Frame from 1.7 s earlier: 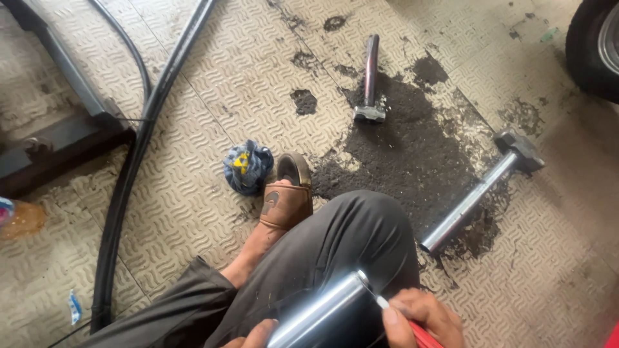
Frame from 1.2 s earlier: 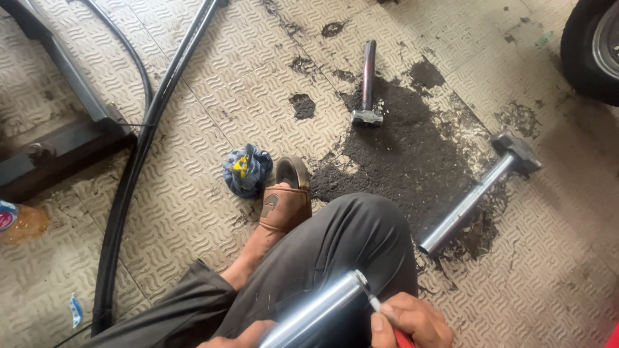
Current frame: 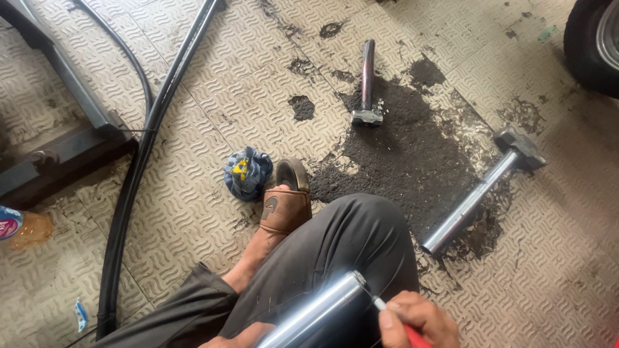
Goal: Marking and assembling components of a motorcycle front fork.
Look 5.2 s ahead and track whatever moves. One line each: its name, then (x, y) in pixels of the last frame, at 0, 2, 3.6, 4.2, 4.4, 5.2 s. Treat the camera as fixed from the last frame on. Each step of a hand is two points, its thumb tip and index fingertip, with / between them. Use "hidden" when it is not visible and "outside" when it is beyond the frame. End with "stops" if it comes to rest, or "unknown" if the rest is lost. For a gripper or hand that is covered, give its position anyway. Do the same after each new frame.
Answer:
chrome front fork tube: (302, 320) hidden hidden (312, 308) (318, 306) (335, 280)
red-handled blade tool: (404, 329) (410, 325) (405, 321) (407, 315) (400, 319) (420, 272)
right hand: (386, 309)/(399, 314) (386, 310)/(394, 307) (376, 309)/(385, 309) (388, 297)/(395, 301) (394, 301)/(401, 302) (393, 266)/(405, 261)

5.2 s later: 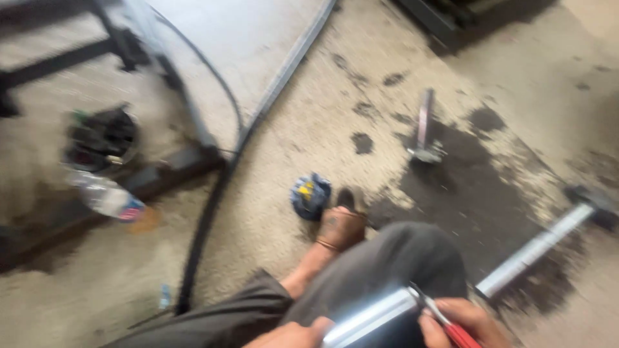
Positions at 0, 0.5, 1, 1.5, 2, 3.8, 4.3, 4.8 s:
chrome front fork tube: (363, 324) (336, 345) (333, 345) outside (304, 334) hidden (322, 345) (320, 341)
red-handled blade tool: (450, 328) outside outside outside outside (485, 318) (475, 322) outside
left hand: (324, 327)/(324, 321) outside/(307, 333) outside/(306, 332) outside/(305, 336) outside/(286, 338) unknown
right hand: (421, 317)/(434, 313) (394, 336)/(410, 336) (399, 333)/(416, 331) (395, 336)/(410, 333) (395, 322)/(409, 317) (471, 301)/(468, 286) (488, 326)/(449, 295) outside

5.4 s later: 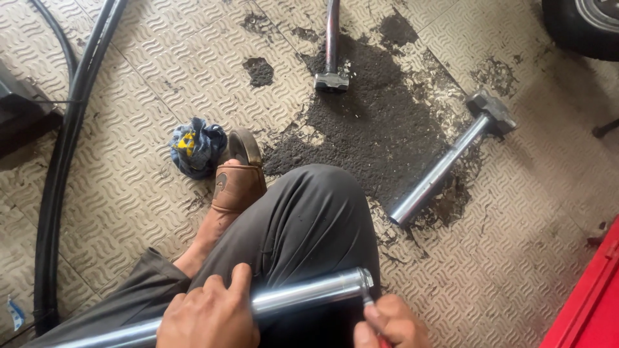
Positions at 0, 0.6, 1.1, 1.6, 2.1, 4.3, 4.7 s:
chrome front fork tube: (261, 304) (260, 300) (263, 296) (263, 298) outside (257, 307) (311, 260)
red-handled blade tool: (378, 331) (374, 326) (375, 325) (381, 323) (276, 302) (275, 289) (206, 307)
left hand: (236, 304)/(238, 274) (236, 311)/(237, 274) (237, 305)/(240, 269) (235, 309)/(238, 270) (246, 298)/(236, 290) unknown
right hand: (360, 319)/(370, 317) (363, 318)/(373, 314) (364, 318)/(375, 311) (363, 322)/(375, 310) (250, 291)/(258, 269) (271, 313)/(275, 309) (226, 322)/(211, 315)

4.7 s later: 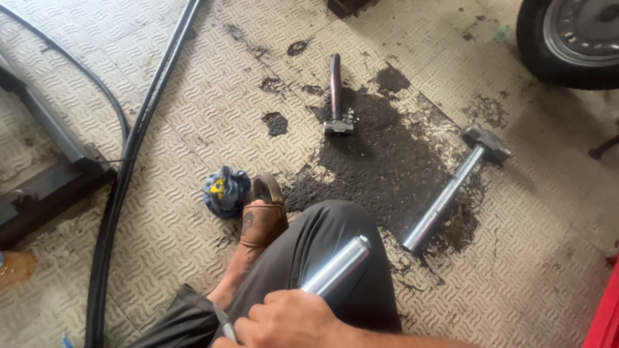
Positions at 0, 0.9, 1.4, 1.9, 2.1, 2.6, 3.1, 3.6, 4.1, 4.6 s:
chrome front fork tube: (319, 283) (302, 295) (295, 300) (289, 300) stops
red-handled blade tool: (227, 329) (405, 312) (390, 308) (392, 305) (388, 305) (399, 297) (401, 297) (402, 298) (395, 302) (397, 302)
right hand: (245, 342)/(232, 336) (390, 307)/(377, 283) (372, 285)/(380, 277) (366, 280)/(378, 280) (366, 281)/(379, 284) (369, 278)/(381, 280) (371, 277)/(382, 280) (373, 280)/(381, 280) (375, 280)/(382, 282) (380, 281)/(386, 280)

